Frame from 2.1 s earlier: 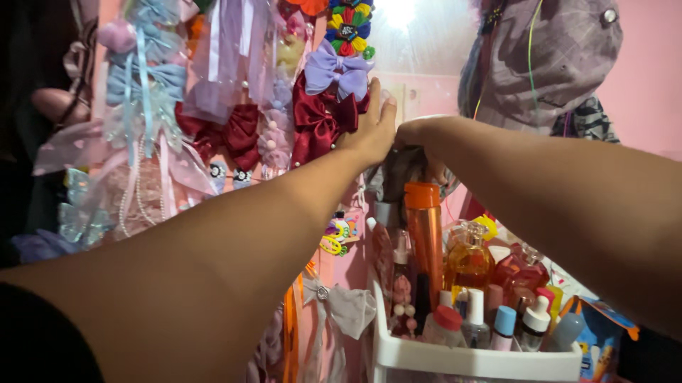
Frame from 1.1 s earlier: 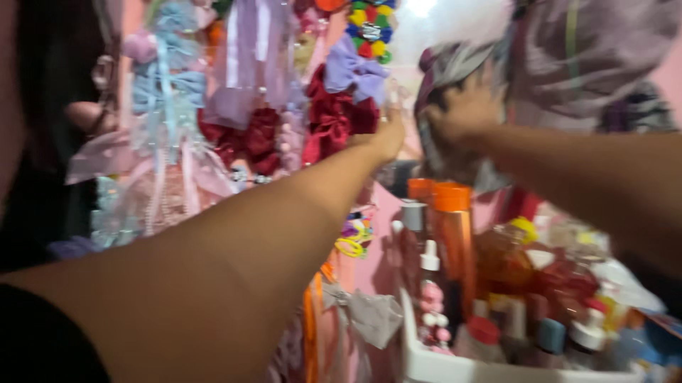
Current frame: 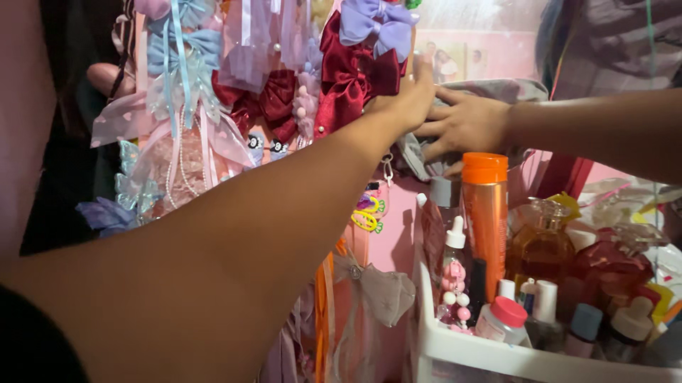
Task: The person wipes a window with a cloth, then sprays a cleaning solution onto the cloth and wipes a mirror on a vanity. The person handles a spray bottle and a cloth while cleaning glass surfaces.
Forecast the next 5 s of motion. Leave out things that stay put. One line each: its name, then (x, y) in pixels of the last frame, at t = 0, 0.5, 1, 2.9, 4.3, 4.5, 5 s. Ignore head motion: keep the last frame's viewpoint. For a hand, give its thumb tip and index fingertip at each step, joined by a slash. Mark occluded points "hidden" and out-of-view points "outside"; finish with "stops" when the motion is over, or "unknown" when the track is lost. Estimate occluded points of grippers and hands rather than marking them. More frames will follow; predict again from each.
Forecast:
gray patterned cloth: (469, 119) (488, 101) (506, 83) hidden (511, 89) (506, 105) (498, 77)
left hand: (428, 59)/(408, 66) (451, 84)/(417, 95) (451, 91)/(423, 84) (449, 69)/(410, 57) (428, 74)/(441, 11) (423, 71)/(436, 11) (428, 68)/(431, 10)

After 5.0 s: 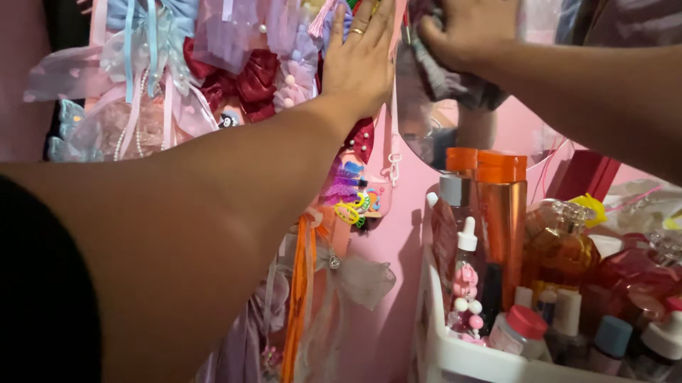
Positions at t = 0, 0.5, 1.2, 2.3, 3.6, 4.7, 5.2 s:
gray patterned cloth: (458, 64) (456, 81) (495, 82) (470, 89) (444, 103) hidden (546, 57)
left hand: (391, 58)/(389, 4) (398, 92)/(380, 4) (413, 72)/(415, 1) (401, 75)/(403, 6) (392, 72)/(398, 11) (393, 81)/(394, 19) (424, 90)/(430, 27)
right hand: (425, 29)/(439, 11) (456, 100)/(437, 84) (492, 105)/(472, 86) (463, 121)/(447, 98) (427, 147)/(422, 128) unknown

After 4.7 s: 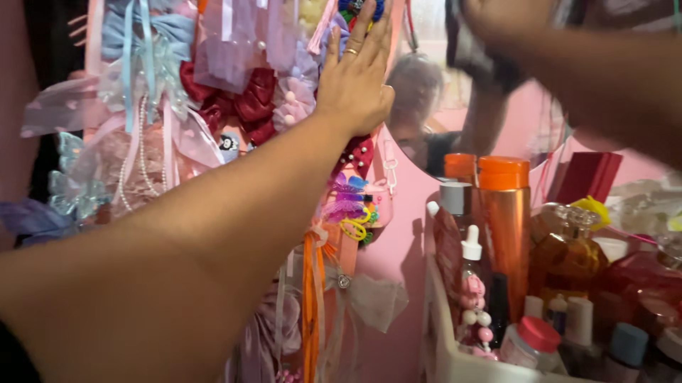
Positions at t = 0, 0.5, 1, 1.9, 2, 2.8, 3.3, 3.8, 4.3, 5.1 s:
gray patterned cloth: hidden (549, 65) (538, 58) (518, 45) (519, 52) (512, 99) (547, 76) (561, 81) (601, 102) (525, 118)
left hand: (384, 90)/(385, 28) (416, 99)/(422, 35) (425, 86)/(430, 20) (426, 81)/(433, 11) (426, 82)/(432, 12) (480, 75)/(511, 19) (557, 81)/(543, 29) (605, 85)/(609, 28) (669, 86)/(678, 35) (565, 147)/(561, 86)

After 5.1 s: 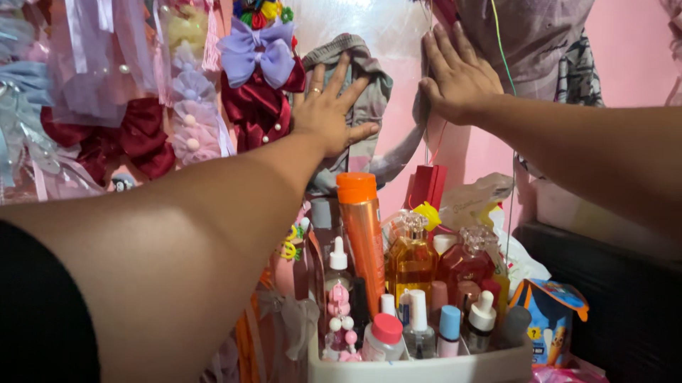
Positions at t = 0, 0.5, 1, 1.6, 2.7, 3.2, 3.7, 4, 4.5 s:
gray patterned cloth: (343, 106) (340, 100) (344, 96) (349, 106) (378, 109) (384, 96) (372, 73) (404, 84) (358, 76)
left hand: (375, 130)/(365, 78) (373, 129)/(361, 74) (376, 127)/(365, 73) (383, 134)/(373, 80) (399, 165)/(396, 92) (408, 160)/(411, 83) (404, 122)/(391, 40) (418, 147)/(434, 73) (392, 115)/(379, 39)
right hand: (425, 81)/(430, 32) (423, 79)/(430, 29) (423, 84)/(438, 34) (421, 103)/(437, 49) (437, 157)/(457, 85) (417, 144)/(439, 76) (425, 137)/(451, 67) (430, 137)/(455, 72) (402, 144)/(425, 73)

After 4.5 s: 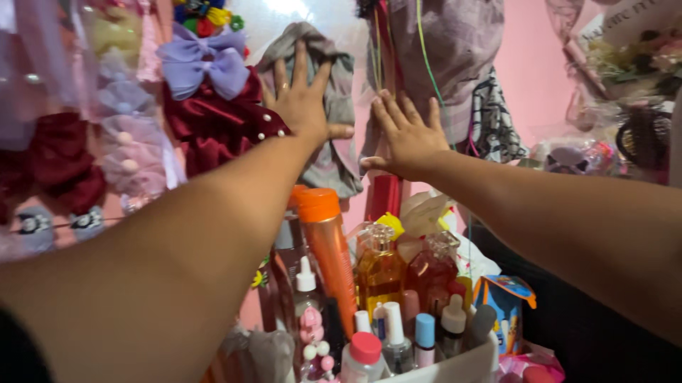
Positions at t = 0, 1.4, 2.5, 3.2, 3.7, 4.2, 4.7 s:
gray patterned cloth: (311, 101) (316, 84) (361, 104) (319, 96) (318, 89) (319, 172) (290, 179)
left hand: (350, 139)/(329, 64) (354, 127)/(332, 41) (376, 59)/(348, 51) (297, 111)/(291, 48) (269, 140)/(265, 61) (242, 162)/(226, 88) (241, 225)/(190, 103)
right hand: (365, 167)/(378, 99) (374, 153)/(393, 84) (384, 90)/(393, 62) (288, 103)/(281, 50) (310, 110)/(284, 64) (335, 195)/(298, 194) (327, 201)/(282, 209)

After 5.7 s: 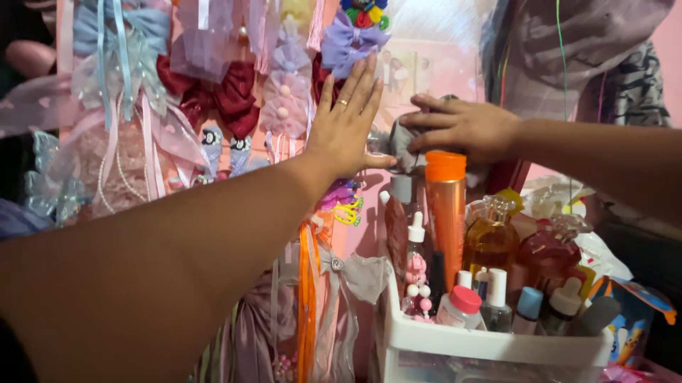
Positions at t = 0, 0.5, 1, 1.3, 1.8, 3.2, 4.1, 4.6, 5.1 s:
gray patterned cloth: (426, 138) (440, 135) (457, 126) (450, 127) (455, 132) (426, 86) (405, 104) (402, 105) (403, 120)
left hand: (393, 166)/(378, 79) (408, 164)/(393, 84) (414, 161)/(399, 80) (412, 160)/(400, 80) (399, 155)/(390, 78) (330, 74)/(348, 35) (345, 91)/(360, 52) (357, 103)/(356, 52) (349, 112)/(358, 60)
right hand: (452, 149)/(415, 137) (468, 147)/(416, 125) (479, 145)/(435, 111) (453, 154)/(436, 113) (464, 153)/(431, 124) (419, 115)/(396, 75) (410, 136)/(372, 102) (396, 133)/(371, 103) (409, 152)/(374, 128)

